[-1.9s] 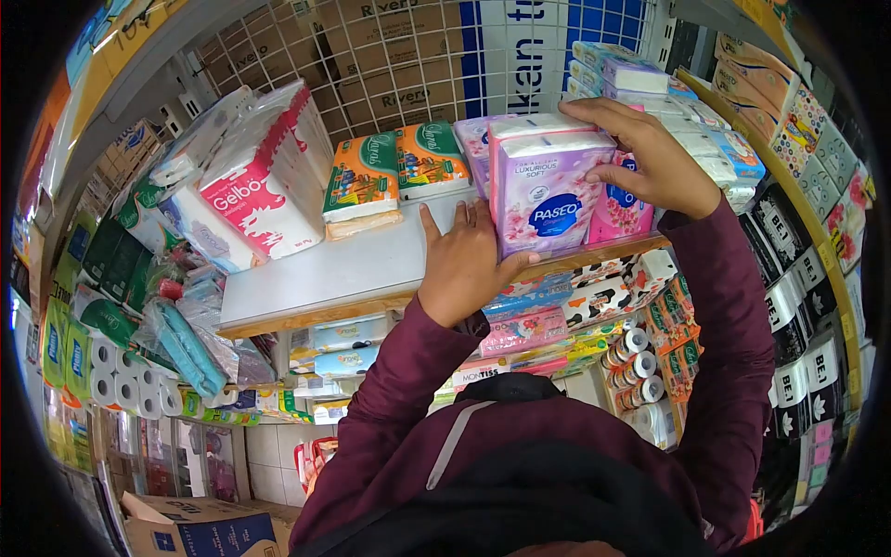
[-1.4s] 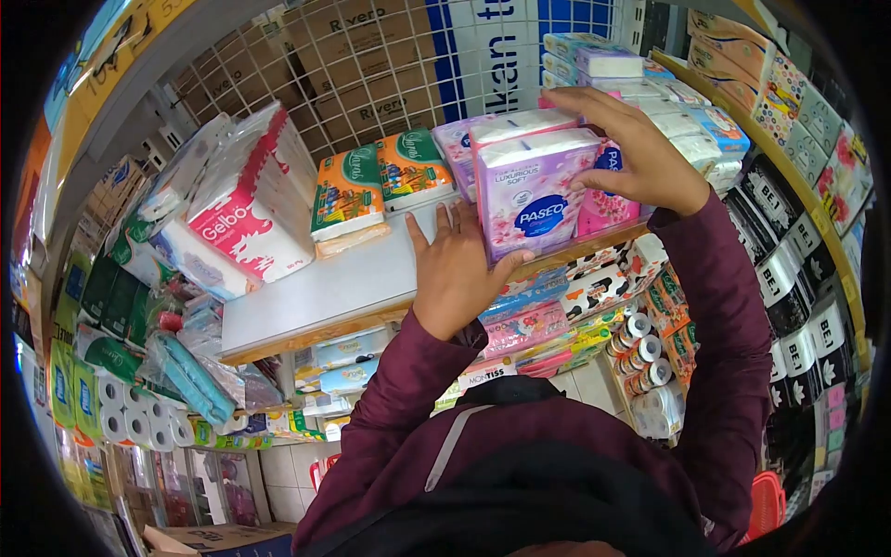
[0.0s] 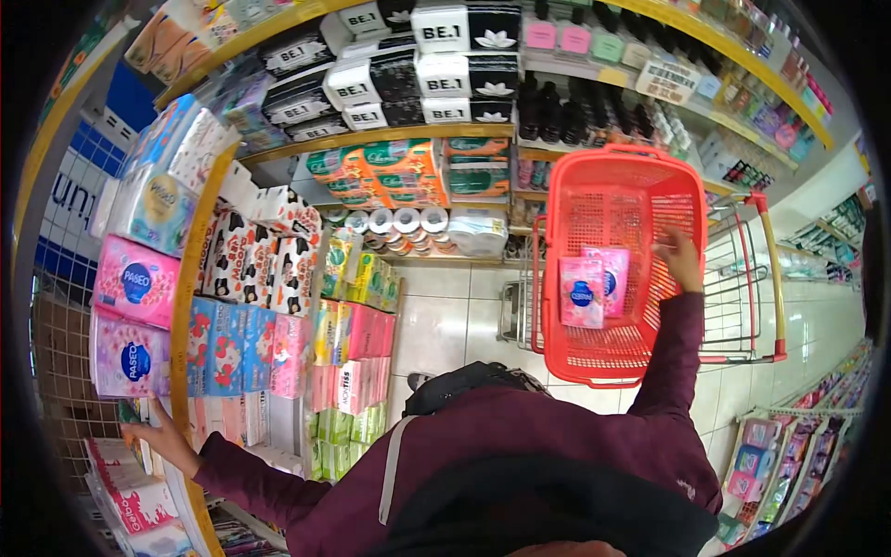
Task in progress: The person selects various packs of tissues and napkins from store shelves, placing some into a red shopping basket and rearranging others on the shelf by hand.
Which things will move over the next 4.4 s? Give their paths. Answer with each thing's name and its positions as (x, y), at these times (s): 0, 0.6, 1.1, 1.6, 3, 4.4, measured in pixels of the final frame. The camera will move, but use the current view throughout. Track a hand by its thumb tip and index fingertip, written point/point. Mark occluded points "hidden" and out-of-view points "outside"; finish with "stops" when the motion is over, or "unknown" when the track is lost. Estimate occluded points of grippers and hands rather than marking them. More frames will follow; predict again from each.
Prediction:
light pink Paseo tissue pack: (581, 292) (598, 270) (372, 313) (179, 379) (117, 357) (131, 357)
left hand: (148, 394)/(123, 423) (151, 419)/(124, 450) (251, 413)/(199, 360) (190, 427)/(164, 412) (131, 376)/(90, 371) (129, 419)/(108, 425)
right hand: (654, 249)/(663, 230) (605, 272)/(604, 257) (391, 325)/(352, 284) (171, 385)/(122, 324) (93, 366)/(80, 375) (149, 243)/(147, 171)

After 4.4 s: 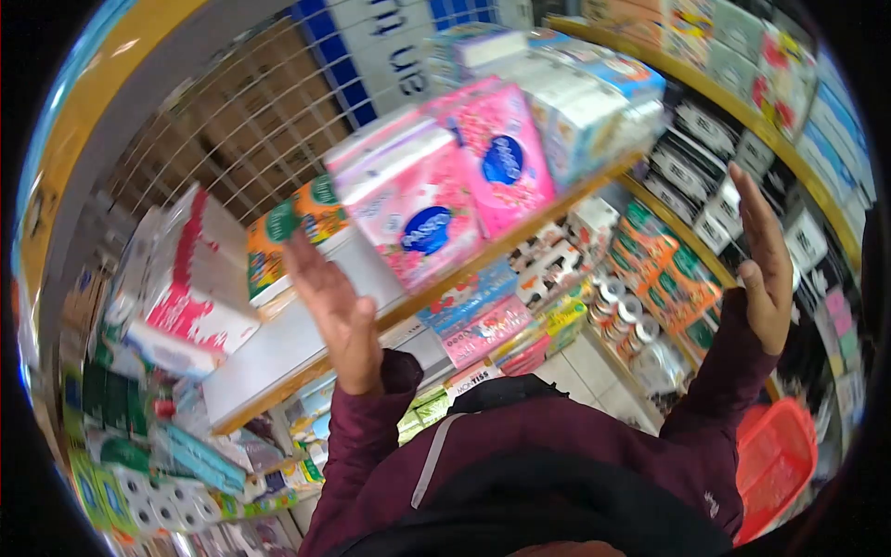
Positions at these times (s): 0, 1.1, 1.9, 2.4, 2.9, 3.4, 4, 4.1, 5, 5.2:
bright pink Paseo tissue pack: hidden (694, 479) (774, 476) (594, 345) (568, 160) (501, 150) (498, 148) (498, 147) (504, 158) (507, 158)
left hand: (372, 292)/(290, 239) (376, 409)/(301, 396) (570, 441)/(511, 370) (565, 390)/(569, 339) (478, 254)/(401, 165) (443, 188)/(373, 96) (439, 203)/(378, 106) unknown
right hand: (747, 269)/(751, 185) (700, 491)/(711, 490) (781, 491)/(789, 475) (622, 368)/(644, 294) (601, 126)/(579, 88) (504, 111)/(466, 88) (510, 130)/(442, 91) (507, 129)/(438, 86) (501, 145)/(408, 67) (503, 138)/(405, 47)

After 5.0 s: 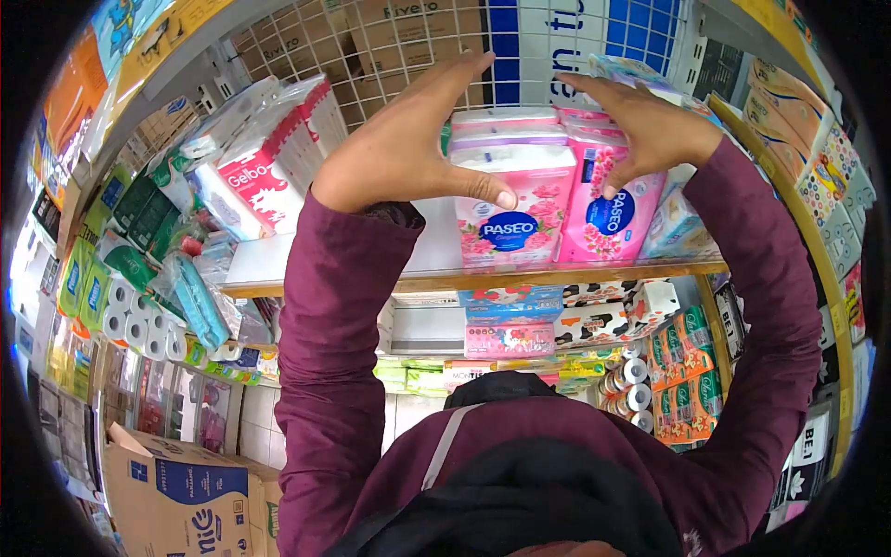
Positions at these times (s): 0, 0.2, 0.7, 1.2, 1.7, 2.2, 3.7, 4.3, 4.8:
left hand: (497, 206)/(488, 59) (451, 225)/(430, 69) (413, 272)/(374, 188) (413, 285)/(389, 215) (373, 340)/(350, 298) (403, 540)/(400, 530) outside outside outside
right hand: (614, 191)/(567, 76) (618, 186)/(573, 58) (651, 282)/(693, 68) (712, 520)/(761, 504) outside outside outside outside outside

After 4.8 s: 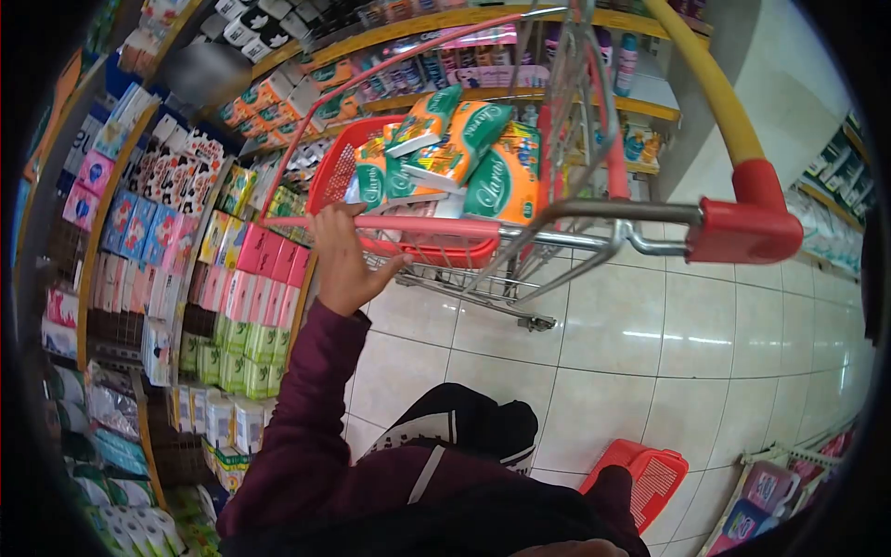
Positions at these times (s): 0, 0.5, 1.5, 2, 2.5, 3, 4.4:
metal shopping cart with red trim: (459, 174) (459, 174) (336, 196) (283, 147) (241, 139) (190, 216) (77, 268)
left hand: (407, 255)/(362, 208) (338, 355)/(302, 297) (295, 486)/(297, 493) (321, 472)/(326, 482) (273, 427)/(282, 439) (230, 424)/(231, 429) (223, 381)/(225, 383)
right hand: (599, 463)/(602, 451) (547, 417)/(549, 403) (291, 221)/(306, 204) (274, 187)/(287, 177) (274, 198)/(280, 182) (261, 228)/(260, 208) (298, 166)/(319, 141)

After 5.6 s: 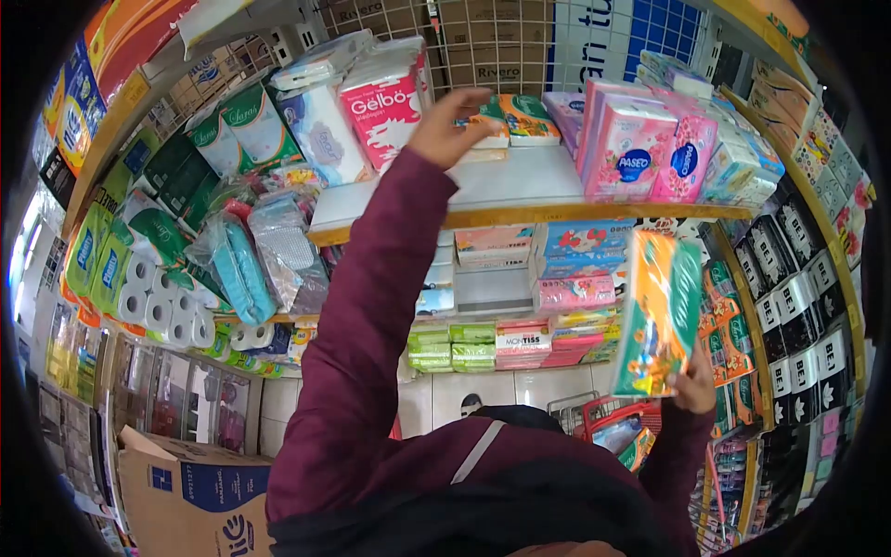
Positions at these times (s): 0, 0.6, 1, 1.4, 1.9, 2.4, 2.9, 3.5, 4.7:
orange and green Laras tissue pack: (480, 123) (468, 97) (519, 98) (517, 105) (511, 116) (530, 122) stops
orange and green Laras tissue pack: (659, 313) (553, 117) (634, 163) (654, 177) (541, 46) (519, 93) (523, 97) stops
left hand: (493, 135)/(485, 94) (487, 110)/(492, 95) (543, 144)/(525, 107) (536, 140)/(525, 107) (501, 82)/(504, 99) (510, 88)/(513, 97) (527, 94)/(517, 92) (519, 144)/(532, 90) (502, 473)/(516, 419)
right hand: (670, 381)/(676, 323) (585, 175)/(594, 124) (650, 234)/(672, 192) (673, 245)/(693, 209) (571, 76)/(587, 47) (541, 95)/(547, 87) (620, 191)/(631, 152) (731, 411)/(747, 396) (652, 498)/(672, 496)

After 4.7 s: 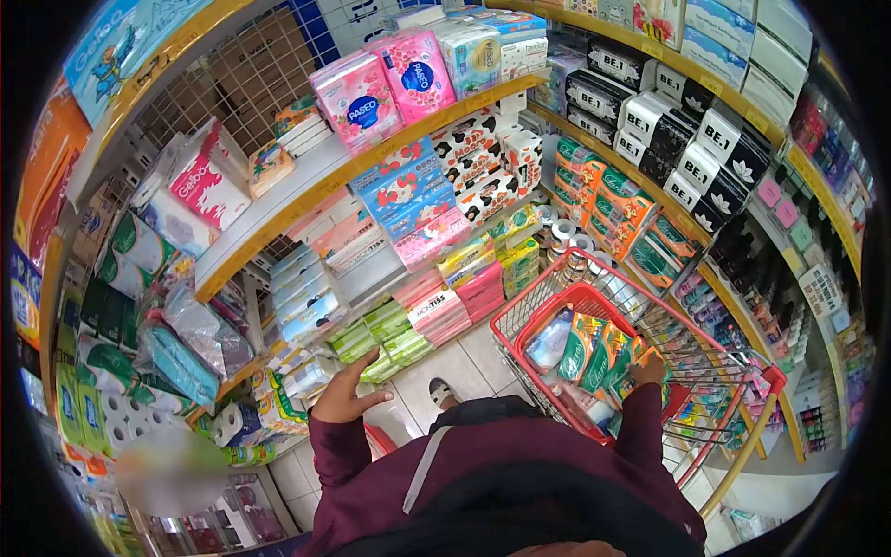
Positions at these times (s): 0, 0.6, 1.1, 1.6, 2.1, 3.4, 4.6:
orange and green Laras tissue pack: (633, 362) (640, 369) (581, 338) (456, 343) (420, 333) (240, 113) (280, 100)
orange and green Laras tissue pack: (581, 348) (581, 348) (583, 349) (585, 350) (573, 346) (272, 146) (302, 115)
left hand: (392, 400)/(377, 349) (409, 395)/(399, 346) (528, 362)/(523, 322) (449, 354)/(450, 342) (417, 349)/(420, 334) (231, 118)/(240, 114) (276, 110)/(278, 107)
right hand: (628, 371)/(650, 359) (647, 376)/(669, 376) (604, 338)/(604, 324) (605, 340)/(604, 330) (599, 370)/(594, 365) (253, 113)/(260, 86) (300, 92)/(309, 92)

